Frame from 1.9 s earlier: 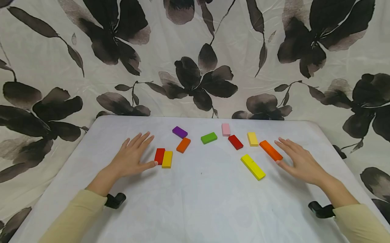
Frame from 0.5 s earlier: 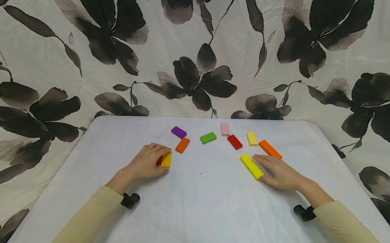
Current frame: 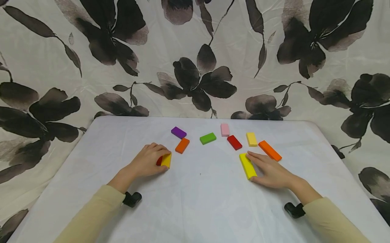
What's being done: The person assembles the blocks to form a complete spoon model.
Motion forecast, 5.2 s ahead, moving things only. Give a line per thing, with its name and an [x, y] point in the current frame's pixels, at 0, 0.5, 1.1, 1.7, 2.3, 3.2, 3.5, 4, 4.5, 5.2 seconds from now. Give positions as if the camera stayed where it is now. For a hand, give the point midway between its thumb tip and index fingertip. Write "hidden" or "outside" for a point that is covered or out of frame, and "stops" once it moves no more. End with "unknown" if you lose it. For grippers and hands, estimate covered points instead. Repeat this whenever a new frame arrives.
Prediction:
long bright yellow block: [248, 166] [246, 165] [245, 165] [244, 165] [230, 167] [214, 173] [211, 173] stops
right hand: [242, 166] [239, 163] [238, 164] [235, 165] [222, 166] [206, 172] [203, 172] [202, 172] [204, 172] [205, 175]

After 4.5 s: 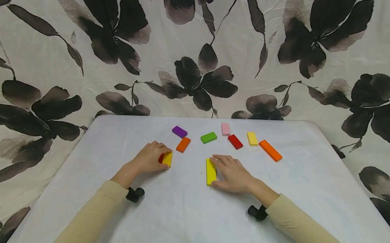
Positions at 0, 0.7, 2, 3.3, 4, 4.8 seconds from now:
short golden yellow block: [168, 159] [168, 159] [185, 150] [205, 149] [205, 150] [205, 152]
left hand: [165, 160] [164, 159] [181, 150] [199, 150] [198, 149] [194, 150]

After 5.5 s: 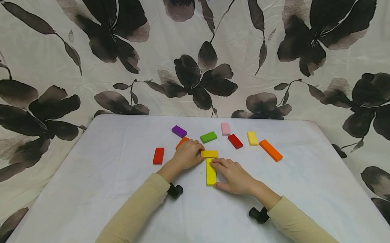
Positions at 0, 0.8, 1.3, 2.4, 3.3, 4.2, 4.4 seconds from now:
right hand: [206, 174] [206, 173] [206, 171] [218, 151] [226, 141] stops

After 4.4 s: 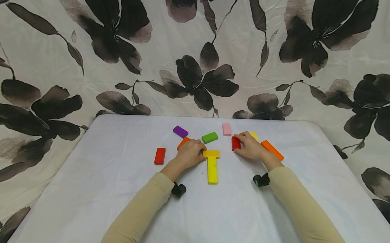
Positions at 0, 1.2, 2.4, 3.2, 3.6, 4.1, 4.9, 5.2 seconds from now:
short red block: [236, 143] [233, 146] [225, 166] [218, 187] [214, 193] stops
right hand: [228, 142] [225, 145] [217, 166] [209, 186] [206, 192] stops

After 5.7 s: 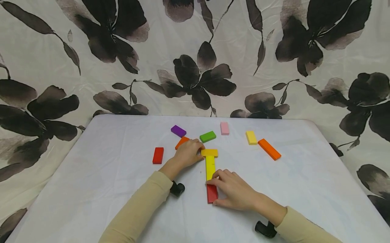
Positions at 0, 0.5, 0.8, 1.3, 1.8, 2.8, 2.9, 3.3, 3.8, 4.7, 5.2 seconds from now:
left hand: [199, 153] [198, 153] [198, 152] [200, 159] [204, 168] [204, 169] unknown
right hand: [204, 192] [203, 192] [205, 187] [216, 175] [222, 160] [242, 135] [243, 134] [246, 136] [244, 137] [244, 137] [239, 144]

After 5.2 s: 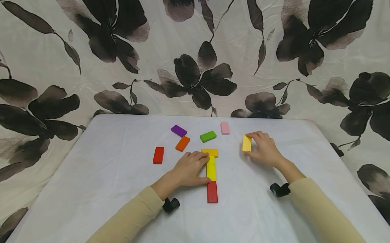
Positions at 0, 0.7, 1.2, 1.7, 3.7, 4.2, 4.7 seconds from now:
short pale yellow block: [247, 143] [232, 164] [225, 183] [220, 205] [214, 216] stops
right hand: [239, 144] [224, 165] [217, 183] [211, 205] [207, 215] stops

